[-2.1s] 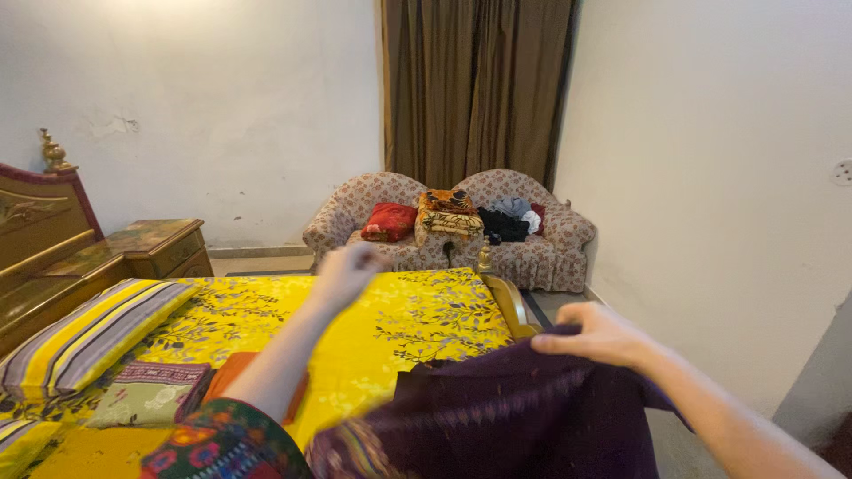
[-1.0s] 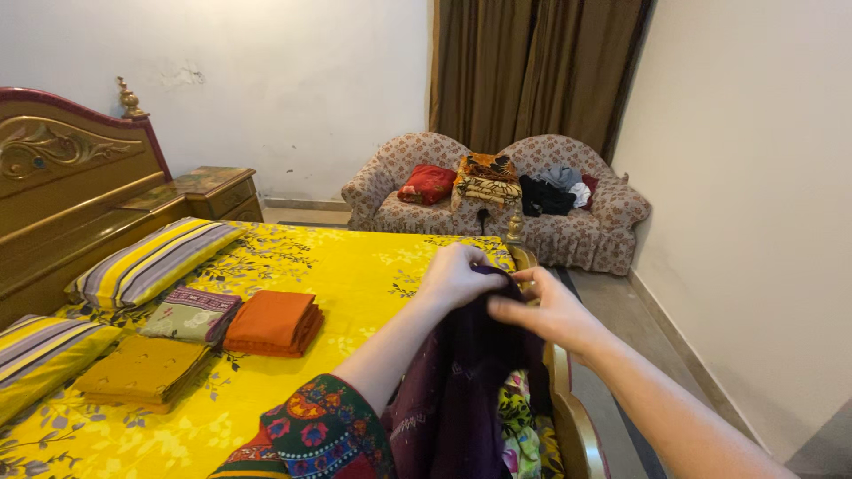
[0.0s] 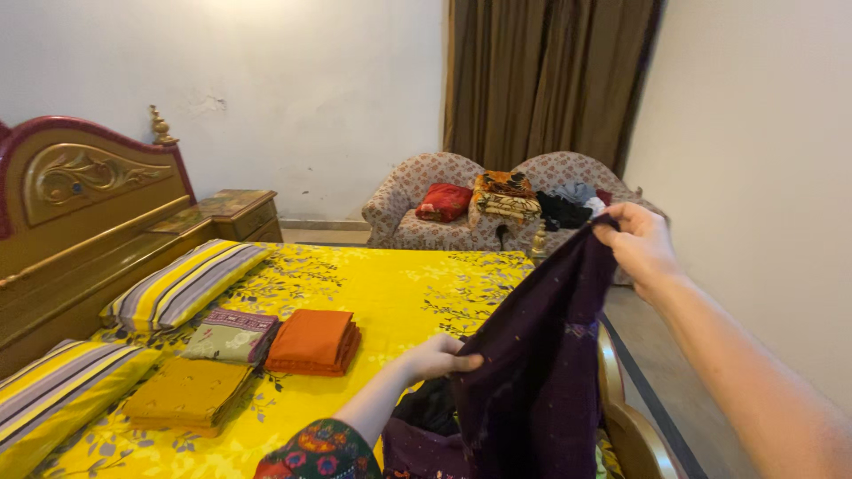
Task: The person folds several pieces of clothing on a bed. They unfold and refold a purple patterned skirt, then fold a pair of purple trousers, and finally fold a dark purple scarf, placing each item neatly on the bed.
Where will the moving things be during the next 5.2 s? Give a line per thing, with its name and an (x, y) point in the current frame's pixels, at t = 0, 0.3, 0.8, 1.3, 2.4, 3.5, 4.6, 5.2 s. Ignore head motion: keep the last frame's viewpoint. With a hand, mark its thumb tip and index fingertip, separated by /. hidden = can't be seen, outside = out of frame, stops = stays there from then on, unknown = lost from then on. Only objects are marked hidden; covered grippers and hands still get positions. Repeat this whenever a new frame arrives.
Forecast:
purple embroidered tunic: (532, 373) (510, 397) (491, 460) (490, 477) outside (134, 310) outside outside
left hand: (478, 364)/(475, 368) (483, 317)/(488, 313) (506, 395)/(488, 396) (359, 446)/(363, 435) outside outside outside outside
right hand: (595, 227)/(594, 219) (581, 303)/(591, 259) (534, 361)/(523, 349) (625, 303)/(623, 289) (279, 241)/(292, 225) (342, 238)/(345, 231) outside outside

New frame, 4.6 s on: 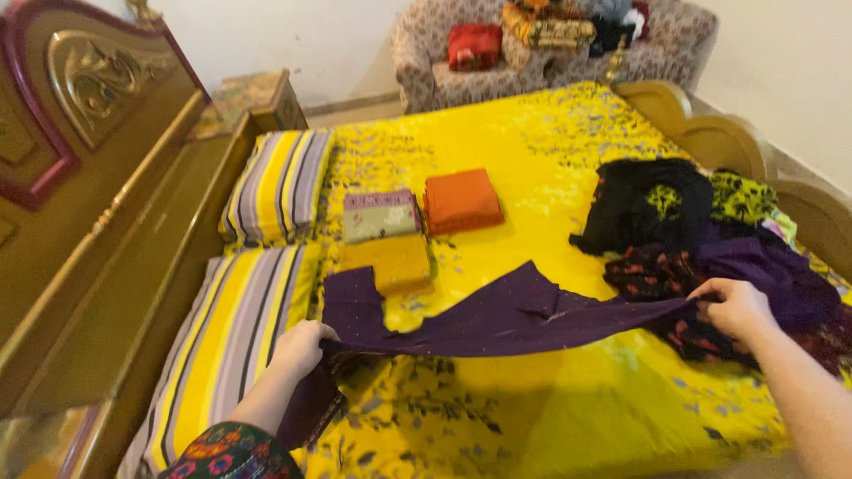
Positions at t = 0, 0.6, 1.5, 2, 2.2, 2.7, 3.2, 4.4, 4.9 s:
purple embroidered tunic: (479, 326) (477, 361) (468, 348) (484, 367) (479, 376) (477, 371) (473, 380) (485, 358) (475, 357)
left hand: (313, 351)/(335, 341) (314, 426)/(332, 416) (363, 374)/(363, 375) (483, 396)/(476, 360) (479, 403)/(474, 367) (471, 407)/(472, 373) (464, 423)/(458, 408) (429, 348)/(420, 351) (409, 380)/(398, 381)
right hand: (698, 310)/(695, 298) (690, 387)/(683, 377) (621, 360)/(617, 356) (535, 358)/(532, 344) (586, 361)/(588, 355) (614, 380)/(608, 377) (605, 417)/(587, 404) (557, 284)/(561, 282) (574, 314)/(578, 295)

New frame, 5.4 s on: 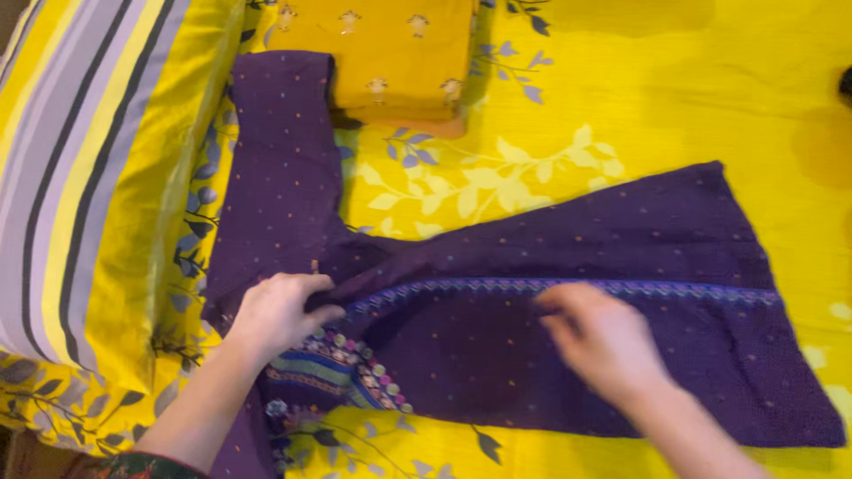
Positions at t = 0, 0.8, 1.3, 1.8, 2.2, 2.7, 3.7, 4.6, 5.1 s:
purple embroidered tunic: (479, 319) (397, 308) (428, 320) (406, 305) (423, 299) (403, 295) (438, 288) (447, 285) (426, 280)
left hand: (337, 315)/(327, 288) (240, 211)/(245, 206) (260, 299)/(248, 284) (248, 252)/(223, 236) (274, 280)/(227, 248) (219, 277)/(208, 243) (278, 329)/(307, 271) (313, 289)/(303, 244) (265, 225)/(238, 190)
right hand: (549, 320)/(546, 299) (323, 272)/(330, 258) (314, 306)/(329, 291) (278, 300)/(297, 300) (446, 287)/(455, 276) (447, 357)/(459, 338) (575, 273)/(582, 266) (499, 313)/(512, 266) (465, 236)/(484, 192)

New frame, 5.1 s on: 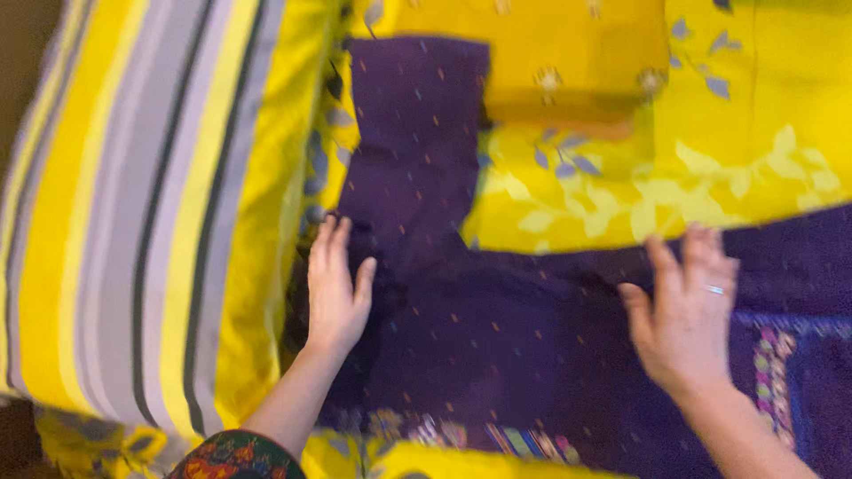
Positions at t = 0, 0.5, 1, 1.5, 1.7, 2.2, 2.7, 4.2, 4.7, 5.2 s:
purple embroidered tunic: (586, 346) (543, 301) (570, 318) (630, 379) (646, 399) (643, 383) (625, 368) (581, 382) (742, 433) (823, 423)
left hand: (370, 260)/(341, 219) (396, 129)/(399, 132) (372, 157)/(383, 135) (522, 435)/(524, 391) (479, 414)/(491, 367) (443, 422)/(461, 411) (445, 394)/(460, 368) (376, 375)/(375, 325) (576, 419)/(525, 339) (612, 391)/(598, 329)
right hand: (624, 288)/(658, 238) (505, 186)/(518, 154) (591, 204)/(581, 182) (738, 351)/(682, 334) (673, 425)/(683, 389) (758, 395)/(778, 364) (728, 398)/(771, 362) (453, 380)/(475, 322) (573, 380)/(557, 340) (710, 445)/(788, 395)

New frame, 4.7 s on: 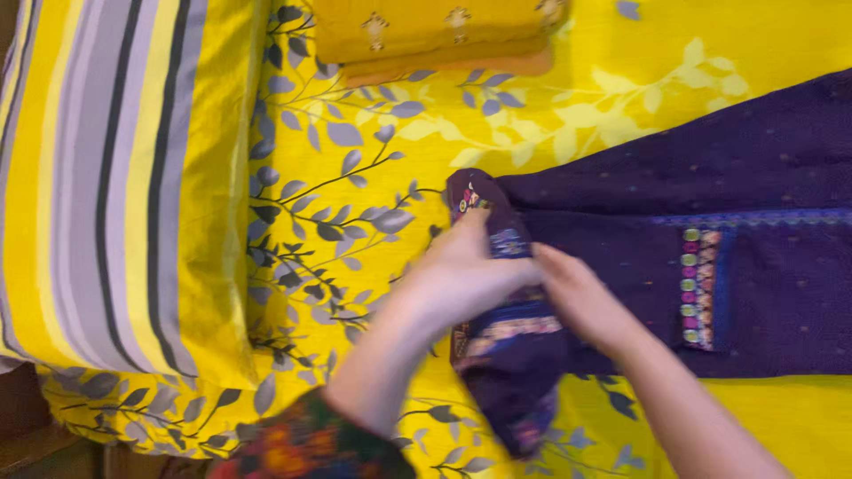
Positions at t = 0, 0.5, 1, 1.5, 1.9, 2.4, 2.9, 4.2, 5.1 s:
purple embroidered tunic: (666, 266) (736, 254) (723, 245) (746, 242) (647, 242) (664, 241) (672, 259) (671, 234) (662, 247)
left hand: (526, 277)/(480, 234) (562, 266)/(539, 211) (559, 287)/(530, 233) (552, 275)/(518, 193) (493, 249)/(466, 127) (744, 281)/(716, 163) (651, 250)/(622, 192) (635, 228)/(563, 172) (568, 126)/(549, 129)
right hand: (531, 268)/(516, 246) (658, 306)/(715, 250) (675, 268)/(724, 230) (609, 266)/(634, 209) (521, 258)/(553, 201) (705, 236)/(651, 230) (724, 279)/(732, 261) (670, 239)/(728, 166) (704, 147)/(707, 148)

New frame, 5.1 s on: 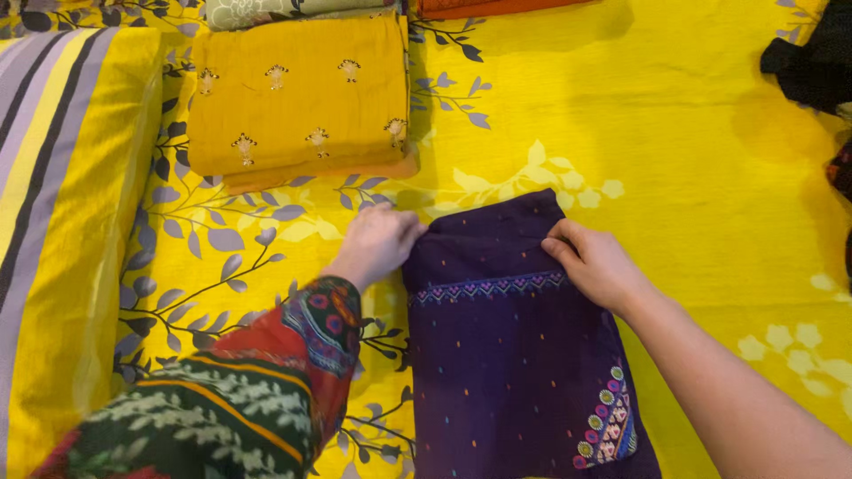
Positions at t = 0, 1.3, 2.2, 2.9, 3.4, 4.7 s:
purple embroidered tunic: (522, 339) (527, 354) (533, 368) (532, 361) (533, 366) (598, 291)
left hand: (426, 228)/(413, 231) (533, 331)/(512, 266) (469, 280)/(453, 260) (512, 312)/(486, 250) (503, 318)/(497, 265) (554, 405)/(639, 353)
right hand: (546, 243)/(553, 242) (564, 247)/(532, 235) (582, 268)/(578, 254) (602, 307)/(637, 291) (595, 363)/(633, 336) (653, 208)/(613, 193)

